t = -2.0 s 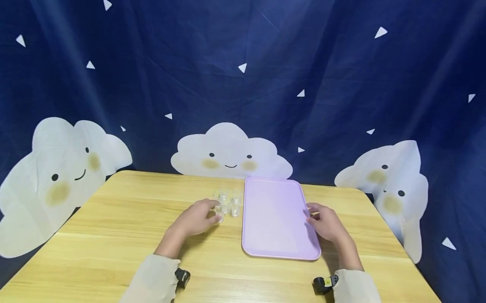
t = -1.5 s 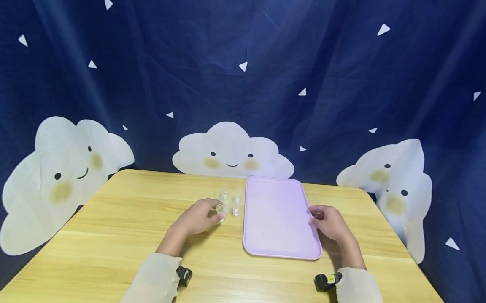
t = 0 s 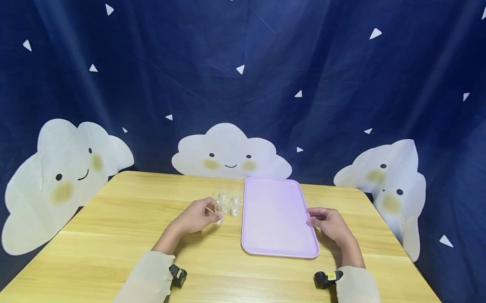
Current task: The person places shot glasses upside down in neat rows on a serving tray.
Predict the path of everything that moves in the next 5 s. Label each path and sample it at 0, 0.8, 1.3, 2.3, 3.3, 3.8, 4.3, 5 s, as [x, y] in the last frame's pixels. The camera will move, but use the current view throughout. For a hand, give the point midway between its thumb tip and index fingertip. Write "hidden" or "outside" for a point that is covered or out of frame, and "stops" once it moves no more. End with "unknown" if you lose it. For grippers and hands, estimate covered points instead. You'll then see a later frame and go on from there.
clear shot glass: [219, 215] [231, 191] [248, 183] [273, 183] [285, 196] [287, 198] [290, 200] [290, 201]
left hand: [218, 215] [235, 189] [251, 180] [277, 182] [288, 196] [288, 198] [291, 200] [284, 189]

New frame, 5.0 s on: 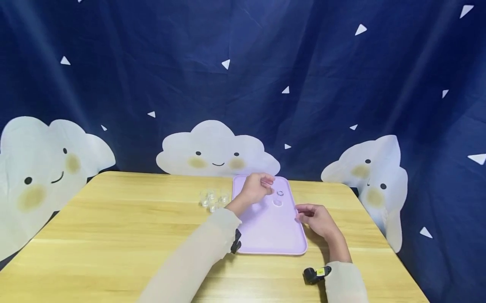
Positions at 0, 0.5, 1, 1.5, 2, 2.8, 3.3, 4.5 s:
clear shot glass: [204, 200] [204, 200] [204, 200] [204, 200] [204, 200] [205, 200] [204, 200] [201, 181]
left hand: [273, 186] [257, 180] [233, 179] [212, 186] [199, 192] [202, 200] [205, 201] [201, 181]

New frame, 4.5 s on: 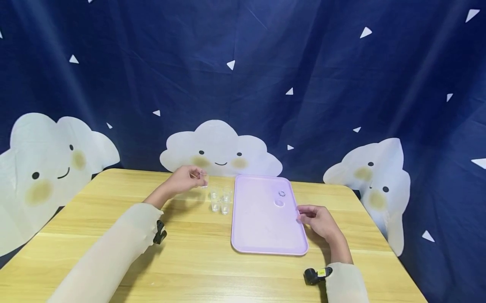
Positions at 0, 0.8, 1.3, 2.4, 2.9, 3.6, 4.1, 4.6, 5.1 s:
clear shot glass: [204, 180] [223, 173] [238, 172] [258, 184] [260, 190] [262, 196] stops
left hand: [204, 180] [225, 175] [241, 176] [261, 186] [264, 192] [262, 195] [264, 195] [266, 195] [261, 187]

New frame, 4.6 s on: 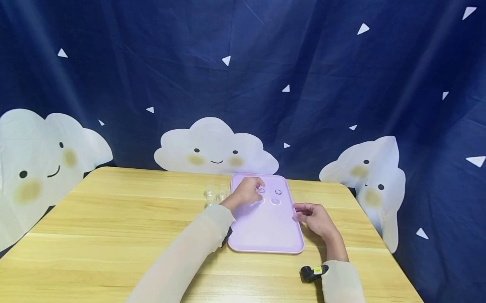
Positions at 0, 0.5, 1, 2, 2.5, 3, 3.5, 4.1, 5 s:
clear shot glass: [210, 191] [210, 191] [210, 191] [210, 191] [209, 192] [208, 191] [207, 189] [203, 181] [219, 171]
left hand: [262, 193] [257, 186] [232, 175] [206, 186] [210, 191] [209, 192] [207, 189] [207, 180] [223, 174]

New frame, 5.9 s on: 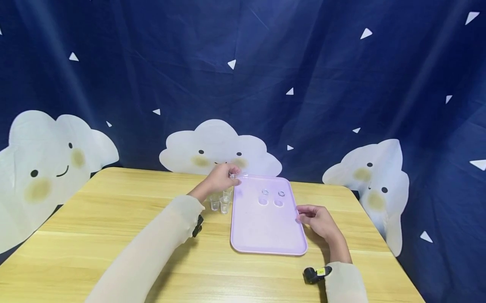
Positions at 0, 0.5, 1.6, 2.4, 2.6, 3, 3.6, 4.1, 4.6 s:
clear shot glass: [235, 176] [237, 178] [240, 183] [246, 190] [247, 191] [248, 195] stops
left hand: [240, 178] [241, 180] [244, 183] [247, 191] [248, 193] [249, 196] [250, 196] [247, 187] [238, 183]

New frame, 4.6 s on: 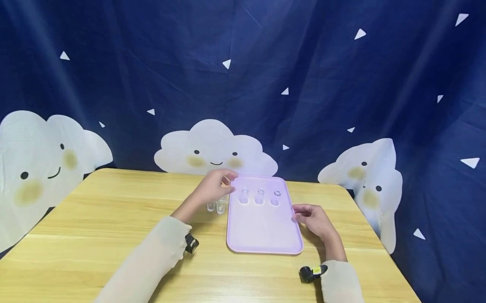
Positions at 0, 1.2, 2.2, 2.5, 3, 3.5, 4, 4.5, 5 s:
clear shot glass: [210, 205] [210, 205] [210, 205] [210, 205] [210, 204] [209, 205] [209, 205] [205, 199] [208, 185]
left hand: [234, 183] [212, 189] [211, 200] [212, 201] [211, 206] [211, 210] [210, 209] [207, 201] [210, 186]

